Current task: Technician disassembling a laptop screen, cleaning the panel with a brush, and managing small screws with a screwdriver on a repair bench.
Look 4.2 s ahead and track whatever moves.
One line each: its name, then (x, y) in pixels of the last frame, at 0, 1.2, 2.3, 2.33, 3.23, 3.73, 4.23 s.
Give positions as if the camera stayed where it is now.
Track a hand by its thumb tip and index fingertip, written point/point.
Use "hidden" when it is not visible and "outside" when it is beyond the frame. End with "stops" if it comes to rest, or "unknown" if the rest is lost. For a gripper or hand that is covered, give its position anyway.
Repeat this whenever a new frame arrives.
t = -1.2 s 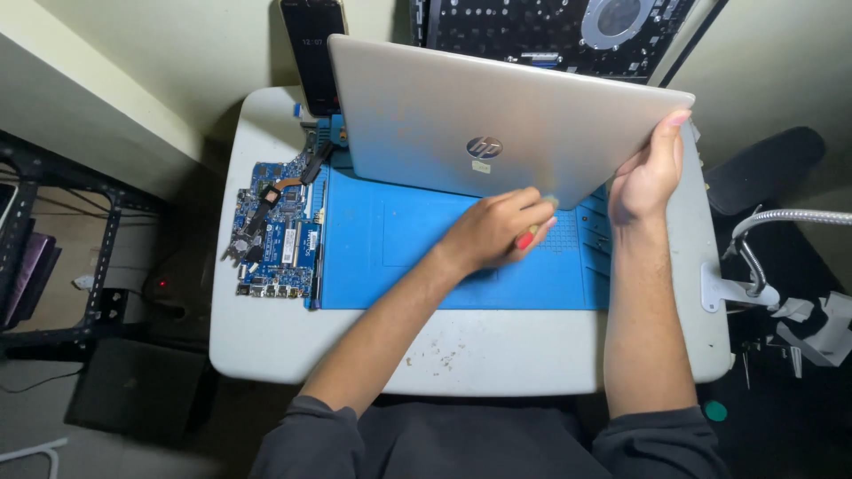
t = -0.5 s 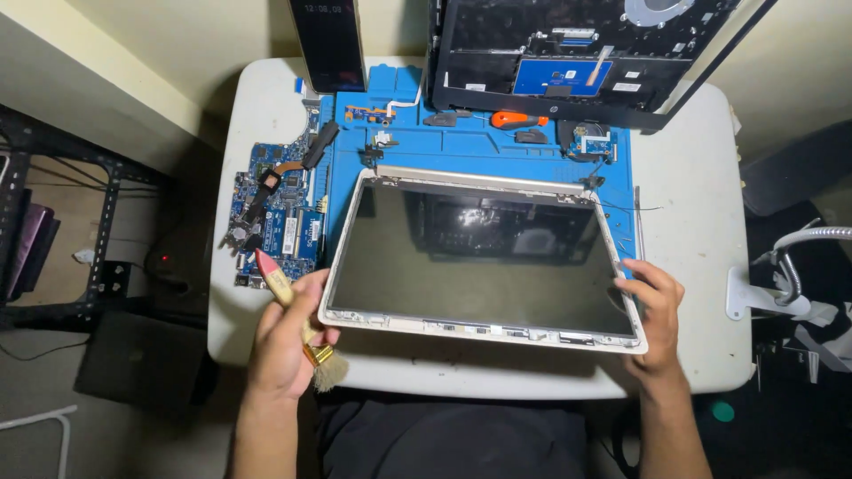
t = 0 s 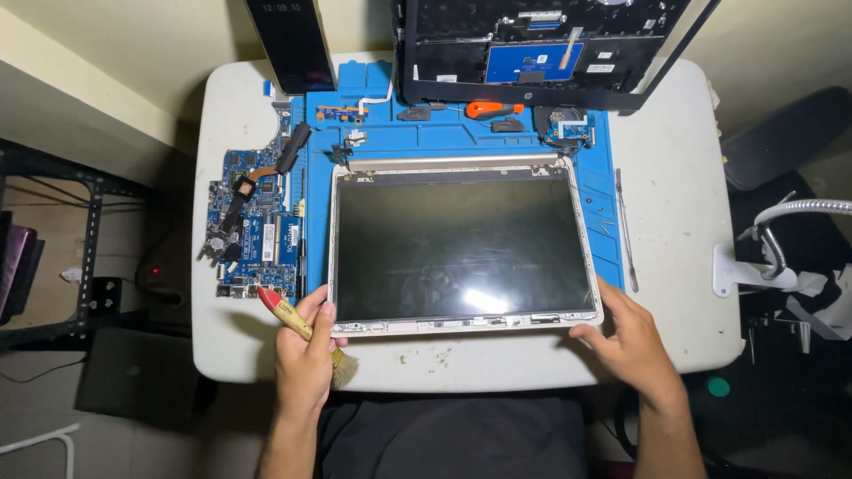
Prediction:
wooden brush with red tip: (306, 333) (358, 304) (384, 300) (384, 300) (288, 313) (286, 317) (364, 331)
black plastic screen bezel: (546, 37) (546, 37) hidden hidden (484, 263) (483, 277) (452, 273)
left hand: (328, 307)/(326, 288) (384, 313)/(352, 269) (403, 310)/(377, 268) (404, 310)/(378, 267) (305, 290)/(332, 272) (323, 297)/(311, 279) (372, 332)/(361, 299)
right hand: (569, 325)/(584, 268) (642, 237)/(639, 227) unknown

